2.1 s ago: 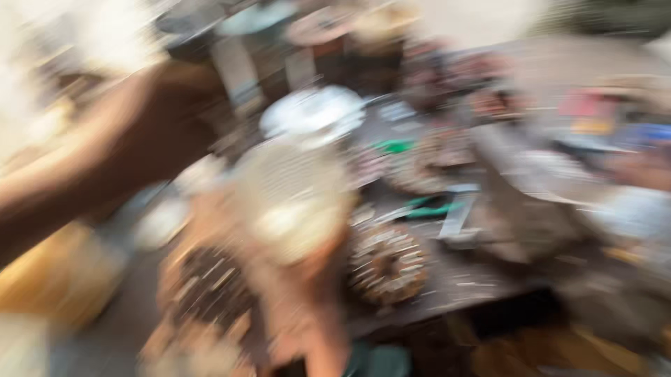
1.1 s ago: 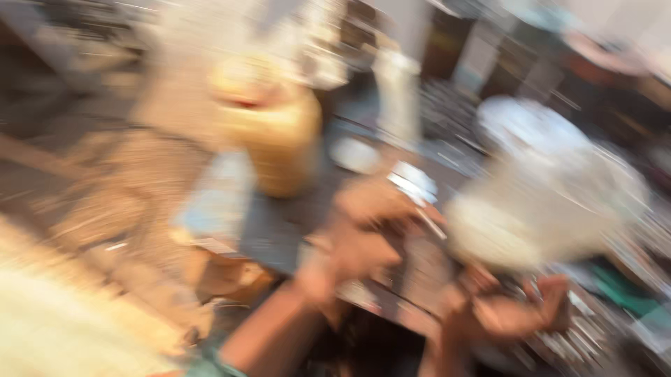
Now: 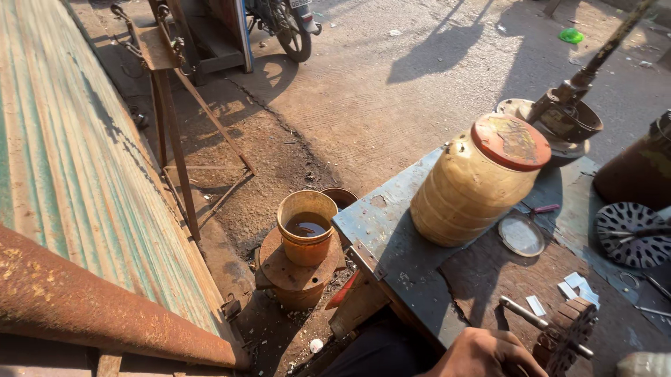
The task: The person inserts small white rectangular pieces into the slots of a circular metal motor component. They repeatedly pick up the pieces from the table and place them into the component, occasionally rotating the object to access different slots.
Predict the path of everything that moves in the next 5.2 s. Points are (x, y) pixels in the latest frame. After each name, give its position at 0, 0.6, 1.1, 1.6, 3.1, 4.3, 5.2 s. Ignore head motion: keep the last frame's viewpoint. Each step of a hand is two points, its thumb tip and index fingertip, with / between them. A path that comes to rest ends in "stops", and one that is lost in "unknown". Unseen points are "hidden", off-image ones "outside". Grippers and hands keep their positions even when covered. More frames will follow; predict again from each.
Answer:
round slotted metal stator with shaft: (564, 337) (564, 337) (564, 337) (564, 337) (520, 303) (520, 306) (515, 316)
small white insulation piece: hidden (523, 367) (504, 355) (537, 374) (522, 304) (519, 306) (512, 314)
left hand: (505, 368)/(530, 361) (510, 369)/(527, 361) (491, 351)/(504, 344) (486, 316)/(481, 280) (496, 329)/(505, 278) (491, 332)/(504, 282) (469, 329)/(486, 285)

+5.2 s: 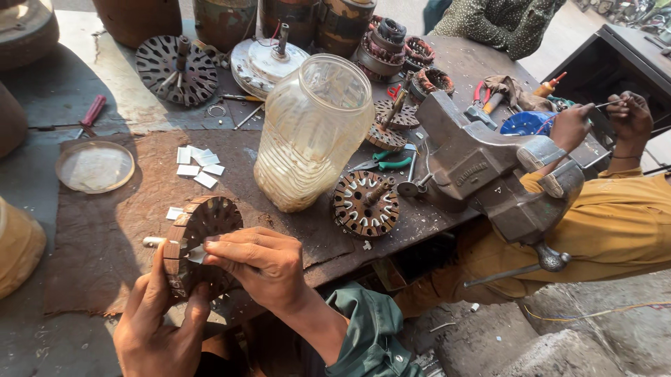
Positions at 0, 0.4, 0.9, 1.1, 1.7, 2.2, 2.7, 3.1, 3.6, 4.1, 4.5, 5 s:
round slotted metal stator with shaft: (203, 247) (205, 246) (210, 244) (211, 243) (219, 243) (226, 236) (245, 250) (267, 263) stops
small white insulation piece: (196, 253) (199, 258) (206, 255) (209, 254) (217, 251) (222, 248) (231, 255) (254, 260) (259, 264) stops
left hand: (203, 287)/(164, 245) (203, 288)/(166, 244) (212, 288)/(177, 243) (212, 287)/(179, 244) (218, 288)/(187, 232) (220, 286)/(192, 234) (221, 285)/(204, 238) (237, 278)/(218, 242) (241, 278)/(232, 253) (245, 280)/(236, 256) (242, 278)/(234, 255) (254, 288)/(233, 261)
right hand: (208, 261)/(209, 245) (204, 274)/(208, 242) (213, 265)/(217, 251) (214, 264)/(217, 250) (230, 256)/(236, 241) (229, 252)/(236, 238) (242, 263)/(257, 206) (256, 265)/(279, 237) (251, 279)/(281, 244) (251, 282)/(279, 246) (253, 281)/(280, 247) (253, 279)/(282, 242)

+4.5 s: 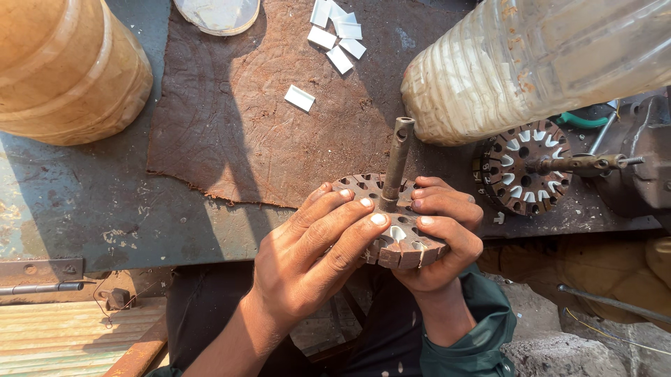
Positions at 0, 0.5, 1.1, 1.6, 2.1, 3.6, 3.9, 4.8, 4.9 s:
round slotted metal stator with shaft: (390, 218) (392, 217) (326, 146) (334, 137) (344, 149) (356, 133) (348, 122) (340, 129) (340, 134)
small white insulation piece: (396, 232) (397, 230) (318, 148) (324, 146) (328, 145) hidden hidden hidden hidden
left hand: (371, 239)/(381, 216) (377, 254)/(373, 219) (320, 175)/(276, 120) (325, 184)/(291, 135) (288, 144)/(284, 123) (322, 122)/(327, 89) (318, 91)/(321, 61) (311, 101)/(309, 75) (303, 107)/(305, 79)
right hand: (380, 246)/(429, 219) (378, 240)/(434, 213) (352, 182)/(349, 147) (356, 168)/(339, 145) (363, 181)/(353, 152) (368, 143)/(357, 112) (364, 140)/(351, 102) (362, 148)/(342, 111) (364, 146)/(344, 112)

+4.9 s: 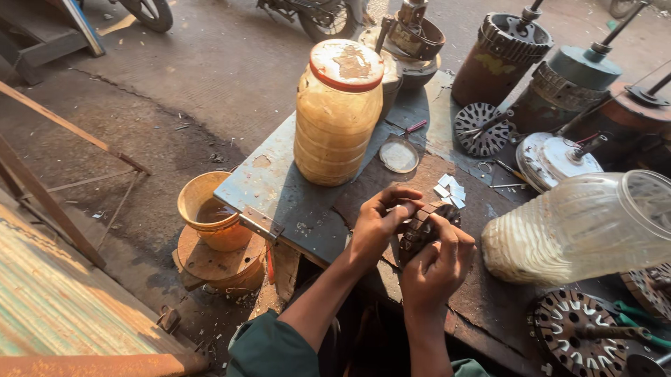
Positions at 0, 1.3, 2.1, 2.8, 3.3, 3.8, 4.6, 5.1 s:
round slotted metal stator with shaft: (427, 232) (442, 239) (428, 233) (428, 233) (428, 233) (424, 230) (418, 230) (418, 233)
small white insulation piece: hidden hidden (409, 276) (422, 283) (418, 284) (428, 236) (414, 227) (416, 232)
left hand: (412, 209)/(418, 197) (438, 169)/(444, 162) (403, 282)/(408, 263) (407, 285)/(419, 276) (413, 287)/(423, 274) (408, 255)/(402, 211) (403, 258)/(402, 211) (402, 263)/(399, 214)
right hand: (440, 243)/(435, 216) (434, 263)/(461, 246) (414, 288)/(411, 275) (422, 290)/(433, 275) (419, 297)/(427, 274) (423, 241)/(436, 230) (418, 232)/(424, 222) (419, 240)/(428, 231)

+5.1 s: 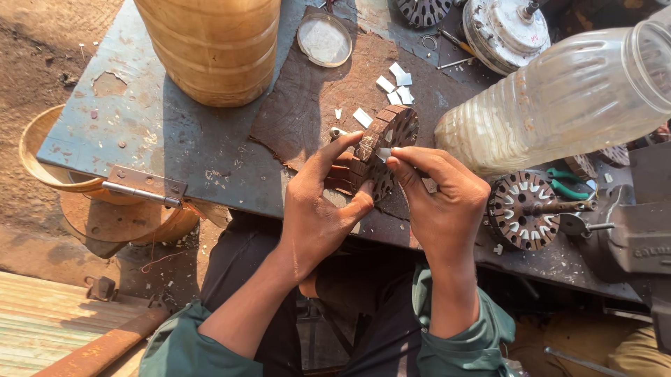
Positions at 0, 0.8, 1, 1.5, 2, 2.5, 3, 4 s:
round slotted metal stator with shaft: (384, 152) (389, 152) (397, 147) (386, 154) (388, 153) (388, 157) (384, 154) (421, 178)
small white insulation piece: (384, 153) (387, 145) (394, 140) (381, 147) (384, 148) (384, 152) (381, 149) (414, 172)
left hand: (370, 193)/(359, 132) (374, 182)/(358, 128) (377, 187)/(365, 130) (368, 189)/(357, 129) (371, 187)/(360, 127) (372, 189)/(360, 130) (370, 189)/(359, 128) (382, 193)/(409, 146)
right hand: (389, 162)/(400, 149) (395, 144)/(401, 138) (403, 146)/(408, 140) (392, 154)/(398, 141) (390, 155)/(397, 139) (389, 157)/(397, 142) (386, 155)/(396, 142) (417, 198)/(460, 146)

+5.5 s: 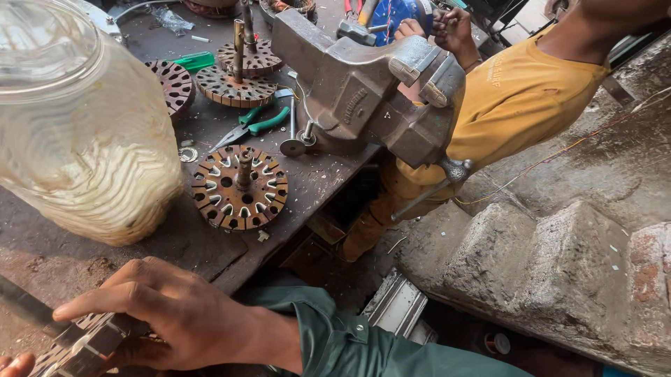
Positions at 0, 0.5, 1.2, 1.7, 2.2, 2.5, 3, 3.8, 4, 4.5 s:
round slotted metal stator with shaft: (89, 346) (95, 333) (79, 351) (74, 340) (68, 343) (72, 340) (73, 349) (44, 366) (47, 365) (42, 368)
right hand: (101, 364)/(94, 312) (125, 355)/(106, 312) (91, 352)/(69, 308) (117, 320)/(96, 264) (111, 314)/(90, 262) (111, 317)/(87, 266) (104, 330)/(77, 280) (87, 349)/(52, 305) (82, 353)/(54, 306) (78, 353)/(45, 307)

